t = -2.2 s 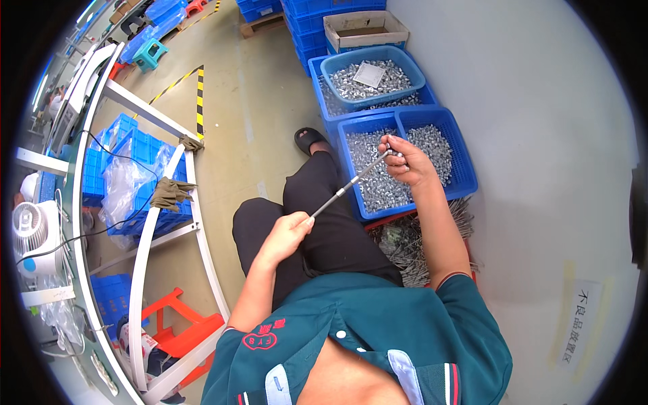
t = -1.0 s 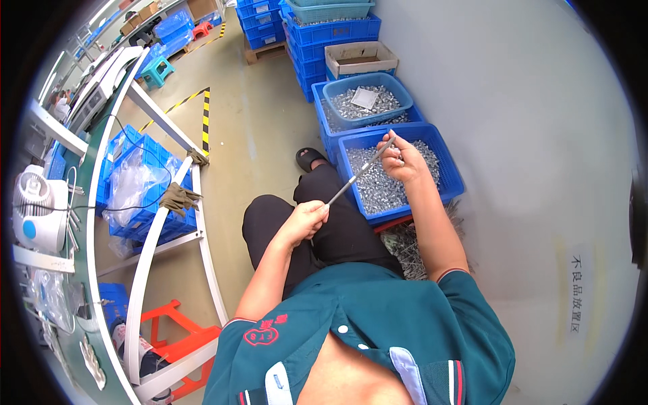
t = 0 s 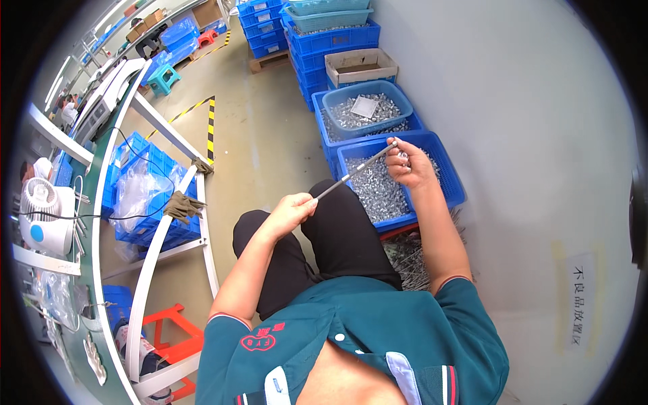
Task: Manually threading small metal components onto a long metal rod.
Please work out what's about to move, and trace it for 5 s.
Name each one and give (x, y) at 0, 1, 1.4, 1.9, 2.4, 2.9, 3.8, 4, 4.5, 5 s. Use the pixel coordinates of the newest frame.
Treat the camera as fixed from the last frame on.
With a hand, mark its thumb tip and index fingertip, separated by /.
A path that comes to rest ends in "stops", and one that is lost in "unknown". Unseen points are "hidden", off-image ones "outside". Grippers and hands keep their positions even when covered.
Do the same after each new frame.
long metal rod: (352, 173) (334, 132) (342, 125) (345, 128) (356, 131) (370, 141) (348, 165) (350, 167) (358, 171) (361, 167)
handful of small silver metal sleeves: (403, 157) (403, 183) (409, 175) (402, 151) (404, 142) (416, 148) (409, 152) stops
left hand: (316, 200)/(310, 214) (308, 161)/(305, 176) (316, 158)/(317, 165) (319, 159)/(320, 165) (329, 158)/(328, 160) (337, 168)/(334, 175) (311, 188)/(309, 200) (313, 190)/(311, 201) (323, 197)/(318, 209) (330, 194)/(324, 209)
right hand: (398, 138)/(390, 139) (400, 167)/(394, 170) (400, 159)/(396, 163) (390, 139)/(386, 143) (388, 130)/(383, 134) (403, 134)/(399, 137) (400, 136)/(395, 138) (399, 135)/(396, 139) (395, 138)/(393, 140) (395, 135)/(388, 137)

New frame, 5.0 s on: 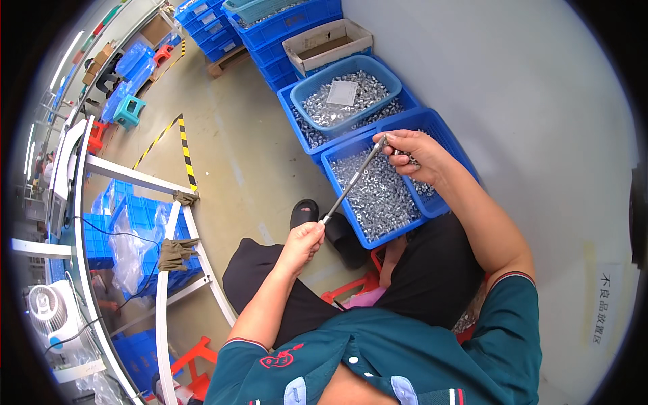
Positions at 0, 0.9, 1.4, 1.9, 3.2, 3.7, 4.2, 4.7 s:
long metal rod: (353, 180) (357, 174) (353, 173) (355, 177) (346, 159) (344, 167) (353, 179) (352, 178)
handful of small silver metal sleeves: (407, 157) (401, 165) (406, 154) (405, 149) (390, 166) (399, 153) (403, 146) (401, 147)
left hand: (322, 223)/(319, 241) (321, 217)/(316, 235) (319, 218)/(317, 236) (319, 220)/(317, 238) (321, 205)/(319, 229) (316, 212)/(315, 234) (318, 219)/(312, 239) (317, 220)/(310, 241)
right hand: (389, 136)/(380, 139) (376, 155)/(372, 161) (393, 136)/(385, 139) (392, 123)/(379, 126) (377, 149)/(376, 158) (385, 137)/(381, 141) (391, 127)/(383, 132) (388, 127)/(384, 132)

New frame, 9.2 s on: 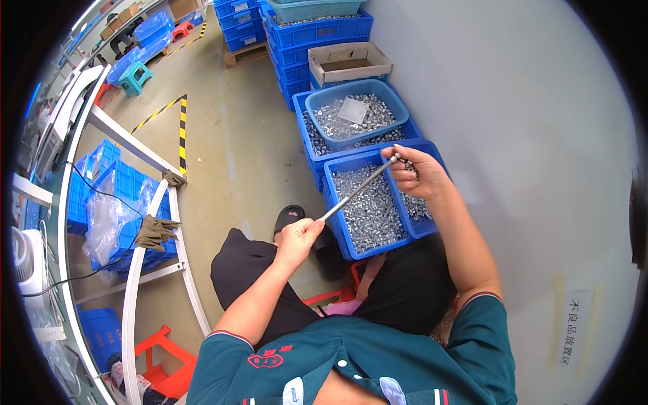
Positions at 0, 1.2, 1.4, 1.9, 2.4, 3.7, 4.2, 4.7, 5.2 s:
handful of small silver metal sleeves: (408, 166) (406, 165) (409, 168) (392, 179) (396, 172) (407, 166) (401, 178) (407, 163) (388, 181)
right hand: (400, 144)/(387, 154) (401, 141)/(390, 144) (398, 147)/(389, 151) (380, 162)/(379, 172) (387, 159)/(381, 163) (399, 148)/(391, 153) (389, 157)/(376, 158) (402, 142)/(396, 150) (371, 165)/(367, 169)

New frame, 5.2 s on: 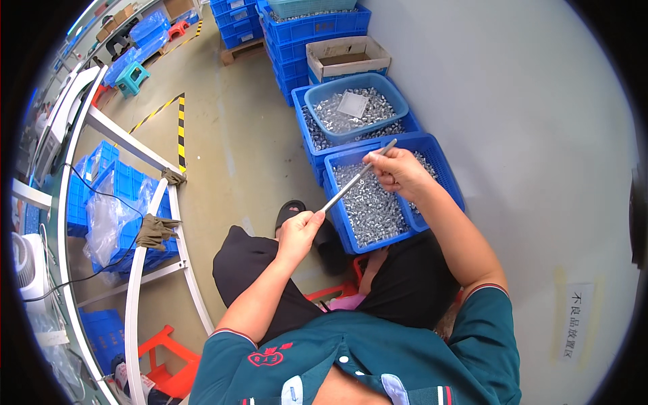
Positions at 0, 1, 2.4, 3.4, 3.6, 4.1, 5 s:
handful of small silver metal sleeves: (391, 174) (410, 161) (404, 160) (396, 155) (396, 153) (398, 154) (398, 140)
left hand: (320, 212)/(311, 231) (319, 215)/(309, 234) (319, 213)/(312, 232) (322, 214)/(314, 236) (321, 215)/(314, 235) (328, 216)/(322, 239) (329, 216)/(323, 239)
right hand: (373, 157)/(369, 162) (398, 141)/(396, 148) (397, 146)/(392, 150) (393, 133)/(384, 136) stops

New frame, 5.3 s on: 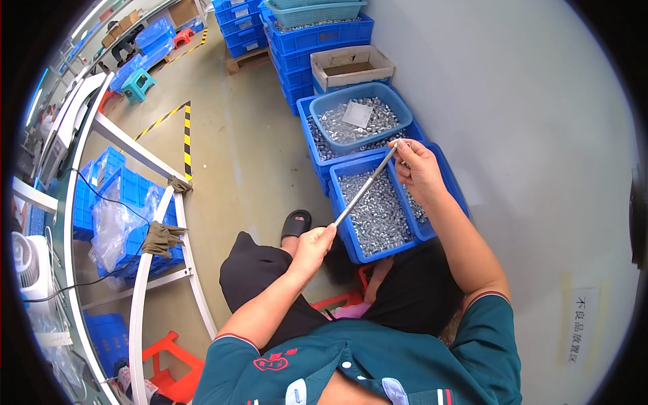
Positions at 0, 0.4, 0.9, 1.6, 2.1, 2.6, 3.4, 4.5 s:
handful of small silver metal sleeves: (404, 159) (425, 146) (410, 159) (413, 164) (413, 166) (399, 178) (403, 176) (414, 174)
left hand: (333, 225)/(329, 246) (332, 227)/(326, 248) (326, 225)/(322, 246) (323, 227)/(318, 246) stops
right hand: (401, 141)/(393, 147) (421, 131)/(413, 138) (410, 144)/(399, 143) (405, 149)/(398, 145) (405, 153)/(398, 148) (384, 167)/(388, 169) (396, 168)/(390, 164) (404, 162)/(393, 160)

